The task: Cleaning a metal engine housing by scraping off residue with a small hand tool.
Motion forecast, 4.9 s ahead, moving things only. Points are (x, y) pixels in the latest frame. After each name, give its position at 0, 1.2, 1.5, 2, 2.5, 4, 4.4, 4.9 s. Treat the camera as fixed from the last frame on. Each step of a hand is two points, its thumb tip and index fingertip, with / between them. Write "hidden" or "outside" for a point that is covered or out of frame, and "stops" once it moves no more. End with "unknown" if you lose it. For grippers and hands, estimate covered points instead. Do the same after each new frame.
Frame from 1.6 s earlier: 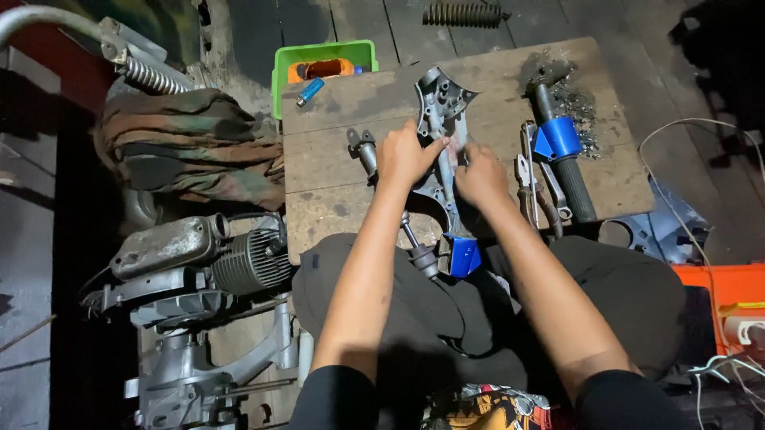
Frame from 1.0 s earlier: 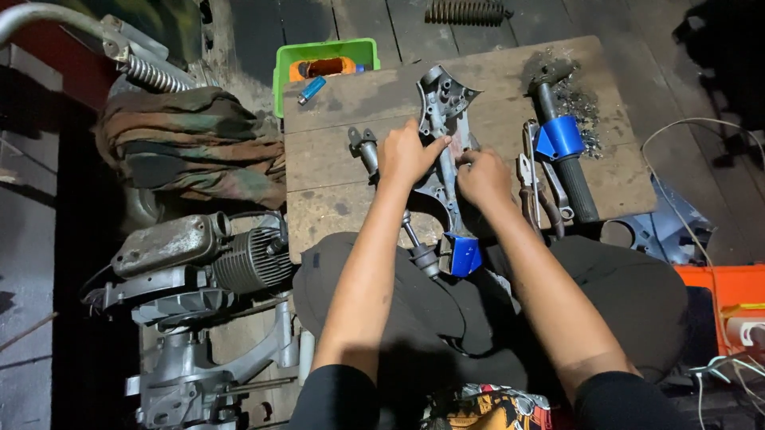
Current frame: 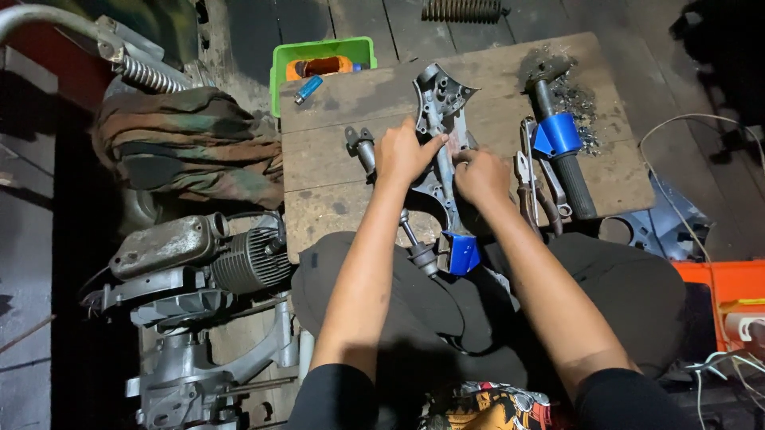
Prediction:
right hand: (463, 167)/(455, 162) (461, 170)/(456, 143) (461, 168)/(459, 138) (463, 168)/(459, 140) (460, 168)/(456, 142) (462, 169)/(455, 144) (461, 168)/(457, 138) (461, 170)/(455, 147)

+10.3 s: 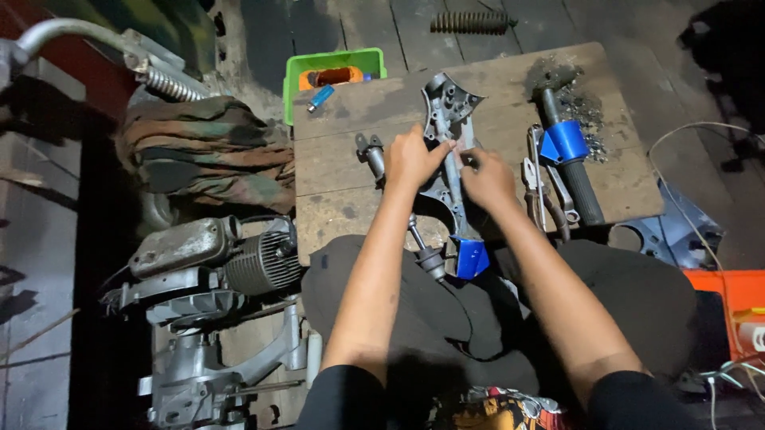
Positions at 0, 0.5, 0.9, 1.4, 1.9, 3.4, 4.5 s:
dark flat scraping tool: (469, 160) (489, 158) (501, 130) (470, 156) (469, 150) (467, 147) (464, 139)
left hand: (450, 145)/(421, 143) (452, 143)/(423, 141) (449, 141)/(420, 140) (441, 140)/(419, 135) (443, 137)/(419, 134) (446, 137)/(414, 135) (440, 134)/(411, 137)
right hand: (469, 170)/(466, 158) (495, 175)/(505, 170) (514, 146)/(520, 148) (481, 175)/(483, 159) (480, 162)/(476, 155) (480, 157)/(475, 150) (474, 153)/(473, 142)

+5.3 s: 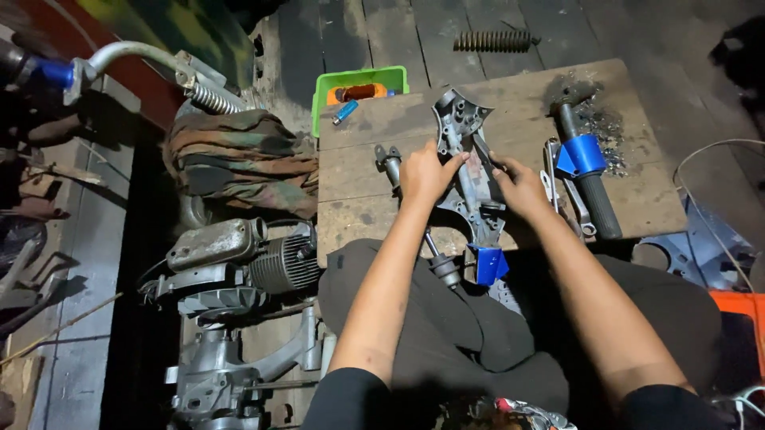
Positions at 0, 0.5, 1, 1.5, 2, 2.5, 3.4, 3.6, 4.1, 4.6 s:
dark flat scraping tool: (485, 154) (482, 156) (475, 154) (477, 153) (472, 154) (477, 153) (503, 173) (498, 171) (479, 156) (482, 153)
left hand: (465, 158)/(435, 157) (465, 159)/(434, 158) (467, 163)/(436, 157) (467, 164)/(436, 161) (464, 163)/(434, 162) (465, 165)/(436, 165) (454, 145)/(432, 147) (462, 146)/(436, 146) stops
right hand: (495, 172)/(492, 161) (489, 172)/(489, 162) (479, 172)/(482, 164) (485, 162)/(489, 155) (473, 167)/(475, 159) (478, 167)/(481, 161) (511, 182)/(509, 175) (508, 178)/(503, 170) (492, 167)/(489, 160) (495, 162)/(492, 156)

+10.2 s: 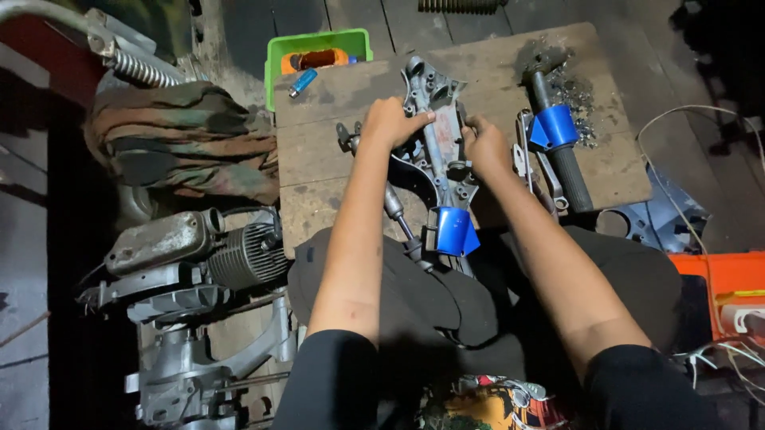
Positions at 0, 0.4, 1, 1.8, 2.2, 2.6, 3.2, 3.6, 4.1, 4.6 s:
dark flat scraping tool: (463, 122) (464, 121) (450, 145) (451, 128) (452, 133) (454, 138) (452, 132) (457, 150) (459, 149) (452, 157)
right hand: (466, 131)/(467, 124) (476, 129)/(471, 121) (459, 158)/(459, 151) (465, 137)/(462, 132) (462, 144)/(461, 138) (461, 149)/(461, 143) (464, 144)/(460, 135) (471, 161)/(468, 155) (480, 170)/(470, 158) (475, 174)/(462, 159)

